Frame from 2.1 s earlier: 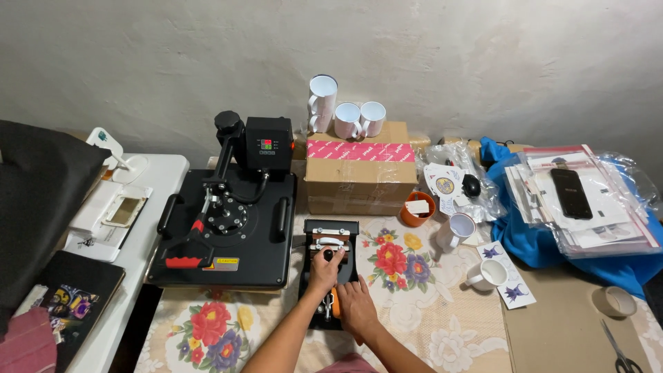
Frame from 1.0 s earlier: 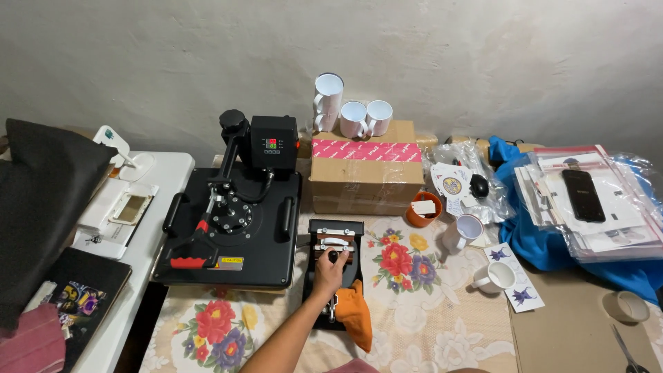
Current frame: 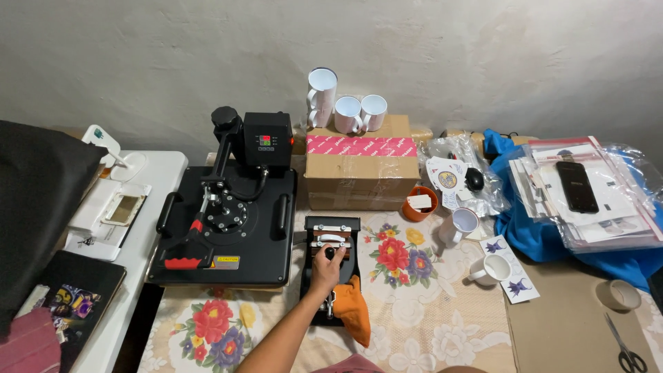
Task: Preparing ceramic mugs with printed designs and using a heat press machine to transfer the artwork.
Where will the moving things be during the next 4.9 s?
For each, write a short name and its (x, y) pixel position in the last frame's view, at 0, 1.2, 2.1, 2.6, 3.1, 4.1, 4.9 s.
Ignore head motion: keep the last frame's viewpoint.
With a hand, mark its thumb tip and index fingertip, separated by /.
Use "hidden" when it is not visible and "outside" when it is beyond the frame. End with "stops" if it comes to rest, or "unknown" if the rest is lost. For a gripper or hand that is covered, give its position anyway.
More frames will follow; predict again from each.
orange cloth: (351, 308) (341, 298) stops
left hand: (344, 249)/(335, 266) (346, 245)/(334, 243) (347, 245)/(341, 252) (347, 246)/(341, 255) (347, 246)/(339, 256) (346, 245)/(338, 256) (333, 241)/(336, 259)
right hand: outside (353, 311)/(346, 287) (355, 314)/(346, 288) (357, 318)/(347, 289) (355, 313)/(347, 290) (354, 310)/(345, 290) (352, 308)/(346, 293)

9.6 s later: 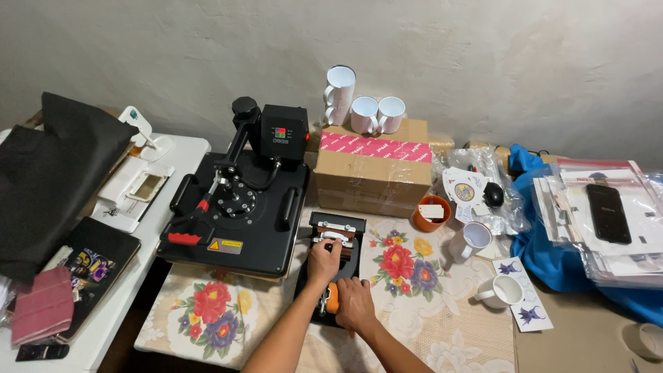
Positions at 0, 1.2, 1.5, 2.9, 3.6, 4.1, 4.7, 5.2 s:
orange cloth: (333, 298) (332, 299) (332, 298) (332, 299) (341, 298) (340, 255) (332, 240) (348, 246)
black-handled mug press lever: (328, 247) (328, 247) (328, 247) (326, 246) (317, 338) (320, 344) (315, 350) (317, 352)
left hand: (339, 238)/(337, 253) (339, 238)/(338, 252) (339, 238)/(337, 252) (338, 239)/(336, 253) (324, 371)/(327, 365) outside outside outside
right hand: (348, 310)/(341, 296) (345, 308)/(340, 295) (345, 307)/(340, 295) (346, 312)/(340, 296) (335, 316)/(339, 302) (351, 258)/(351, 250) (329, 255)/(336, 235) (346, 257)/(350, 243)

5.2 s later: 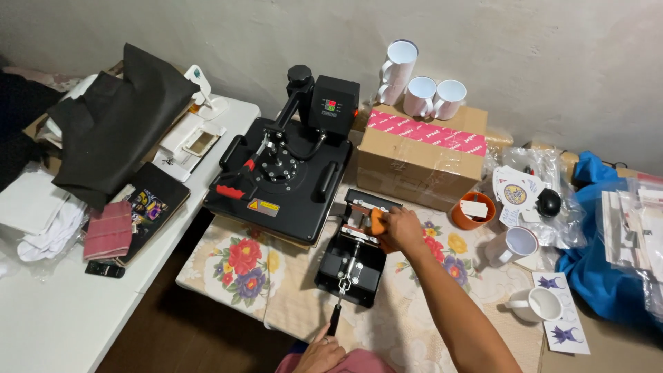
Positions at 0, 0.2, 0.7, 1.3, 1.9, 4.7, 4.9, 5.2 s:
orange cloth: (380, 226) (418, 247) (448, 297) (448, 347) (415, 331) (47, 344) (83, 368) outside
white ceramic mug: (368, 223) (402, 238) (427, 278) (452, 317) (397, 300) outside stops
brown protective wrap sheet: hidden (396, 239) (412, 281) (448, 259) (423, 253) hidden hidden hidden
left hand: (343, 353)/(339, 357) (342, 359)/(343, 361) (413, 309)/(411, 294) (441, 276)/(439, 249) (336, 342)/(336, 341) unknown
right hand: (377, 237)/(383, 223) (416, 255)/(423, 240) (450, 308)/(455, 295) (453, 342)/(458, 341) (410, 329)/(420, 309) (43, 334)/(53, 325) (84, 349)/(86, 350) outside

